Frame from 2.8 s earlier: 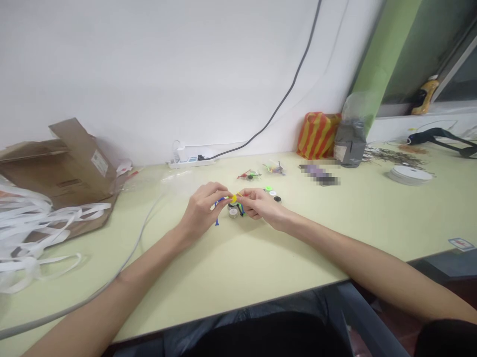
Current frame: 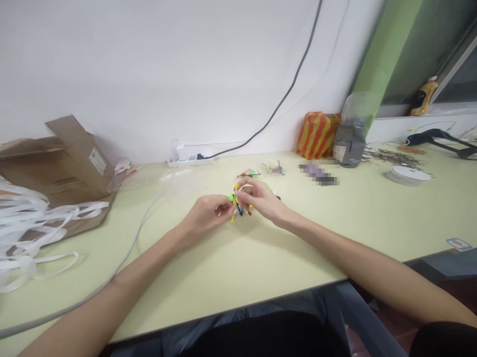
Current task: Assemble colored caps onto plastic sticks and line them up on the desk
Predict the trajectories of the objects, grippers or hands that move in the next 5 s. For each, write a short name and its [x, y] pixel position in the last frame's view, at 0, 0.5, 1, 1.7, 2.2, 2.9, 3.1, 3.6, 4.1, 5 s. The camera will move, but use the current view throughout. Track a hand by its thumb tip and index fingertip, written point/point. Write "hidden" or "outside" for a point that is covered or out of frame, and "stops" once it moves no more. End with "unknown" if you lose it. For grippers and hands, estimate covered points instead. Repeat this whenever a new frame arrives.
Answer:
yellow plastic stick: [235, 201] [204, 209] [200, 214] [207, 217] [210, 216] [211, 215] [212, 216] [212, 215] [212, 215] hidden
red plastic stick: [243, 174] [243, 174] [243, 174] [243, 174] [243, 174] [243, 174] [243, 174] [243, 174] [236, 171] [236, 192]
left hand: [234, 208]/[229, 217] [207, 206]/[195, 216] [205, 208]/[192, 218] [213, 214]/[201, 217] [215, 212]/[207, 216] [218, 210]/[205, 218] [217, 210]/[201, 219] [211, 199]/[206, 211] [209, 197]/[206, 206] [232, 208]/[234, 206]
right hand: [234, 192]/[239, 194] [244, 182]/[246, 186] [245, 182]/[246, 184] [242, 184]/[245, 187] [241, 186]/[243, 189] [239, 188]/[241, 190] [246, 181]/[247, 184] [253, 175]/[240, 172] [243, 172]/[241, 174] [234, 192]/[239, 199]

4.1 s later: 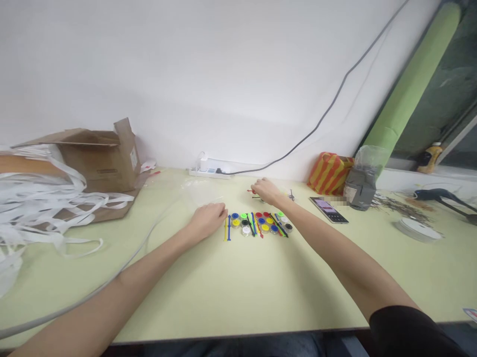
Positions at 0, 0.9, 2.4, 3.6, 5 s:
red round cap: hidden [249, 219] [252, 214] [239, 227] hidden
red plastic stick: [252, 190] [262, 211] [266, 210] [279, 199] [260, 222]
left hand: [226, 210]/[221, 218] [251, 225]/[253, 223] [251, 214]/[251, 216] [241, 225]/[239, 231] [252, 222]/[243, 227]
right hand: [259, 192]/[256, 194] [262, 211]/[262, 218] [255, 214]/[255, 221] [267, 203]/[268, 208] [257, 213]/[255, 224]

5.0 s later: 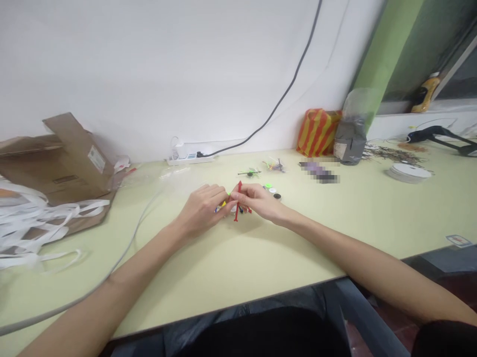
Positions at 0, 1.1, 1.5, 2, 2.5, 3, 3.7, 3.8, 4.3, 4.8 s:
red plastic stick: [238, 201] [198, 202] [197, 206] [206, 212] stops
black round cap: [250, 175] [250, 175] [250, 175] [250, 175] [250, 175] [250, 175] [250, 175] [250, 175] [250, 175] [229, 169]
black plastic stick: [244, 174] [244, 174] [244, 174] [244, 174] [244, 174] [244, 174] [244, 174] [244, 174] [244, 174] [225, 163]
left hand: [233, 202]/[225, 209] [197, 206]/[191, 212] [200, 200]/[191, 206] [210, 208]/[201, 211] [212, 209]/[201, 211] [212, 209]/[201, 211] [216, 204]/[203, 213] [215, 204]/[202, 212] [211, 194]/[204, 206] [210, 188]/[210, 189]
right hand: [232, 193]/[234, 204] [241, 189]/[240, 187] [241, 191]/[239, 190] [242, 194]/[238, 194] [240, 197]/[235, 197] [240, 202]/[235, 201] [240, 202]/[235, 203] [241, 201]/[235, 201] [260, 170]/[255, 168] [234, 166]/[233, 168]

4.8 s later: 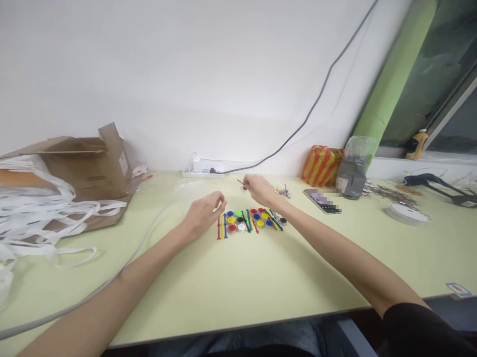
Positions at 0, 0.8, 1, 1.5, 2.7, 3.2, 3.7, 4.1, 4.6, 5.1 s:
black round cap: [244, 188] [240, 204] [229, 203] [218, 210] [217, 214] hidden hidden hidden hidden hidden
black plastic stick: [241, 182] [255, 201] [255, 200] [256, 200] [251, 204] [251, 205] [245, 211] [245, 212] [248, 214] [223, 215]
left hand: [225, 203]/[224, 204] [239, 209]/[239, 205] [230, 206]/[230, 202] [220, 213]/[218, 212] [231, 210]/[234, 202] [242, 216]/[236, 219] [242, 218]/[234, 225] [242, 217]/[237, 221] [244, 220]/[237, 224] [222, 218]/[215, 222]
right hand: [247, 186]/[245, 188] [251, 204]/[256, 207] [251, 202]/[256, 205] [252, 201]/[255, 204] [246, 206]/[250, 210] [246, 205]/[251, 211] [253, 199]/[257, 207] [253, 199]/[256, 206] [247, 205]/[251, 213] [255, 202]/[259, 195]

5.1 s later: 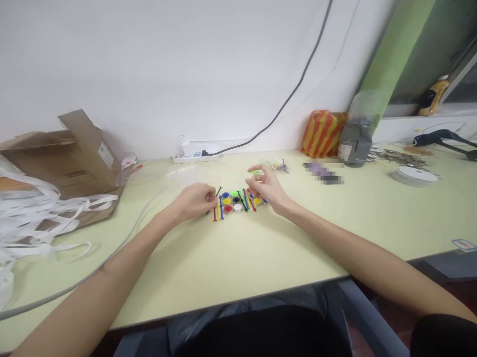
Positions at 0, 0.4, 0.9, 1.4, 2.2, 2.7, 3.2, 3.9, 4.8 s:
black plastic stick: [215, 198] [218, 204] [219, 208] stops
left hand: [215, 201]/[207, 205] [222, 203]/[210, 208] [223, 207]/[214, 215] [222, 207]/[212, 213] [223, 203]/[212, 211] [212, 188]/[206, 198] [214, 188]/[210, 199] [218, 187]/[215, 197] [244, 201]/[240, 198]
right hand: [247, 181]/[251, 173] [244, 183]/[246, 180] [244, 184]/[245, 184] [243, 186]/[243, 185] [243, 187]/[243, 185] [277, 162]/[278, 153] [261, 169]/[261, 165] [264, 151]/[261, 149] [239, 191]/[242, 191]

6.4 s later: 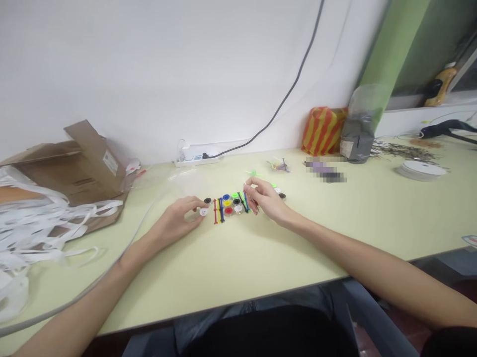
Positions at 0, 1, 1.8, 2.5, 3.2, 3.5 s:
white plastic stick: [248, 186] [246, 189] [243, 190] [244, 192] [246, 198] [247, 205]
left hand: [205, 215]/[211, 211] [207, 214]/[207, 218] [211, 213]/[205, 221] [211, 212]/[202, 221] [210, 212]/[208, 217] [210, 211]/[207, 217]
right hand: [243, 186]/[249, 195] [242, 189]/[247, 198] [241, 192]/[245, 201] [240, 191]/[245, 200] [239, 192]/[246, 202] [236, 197]/[244, 207]

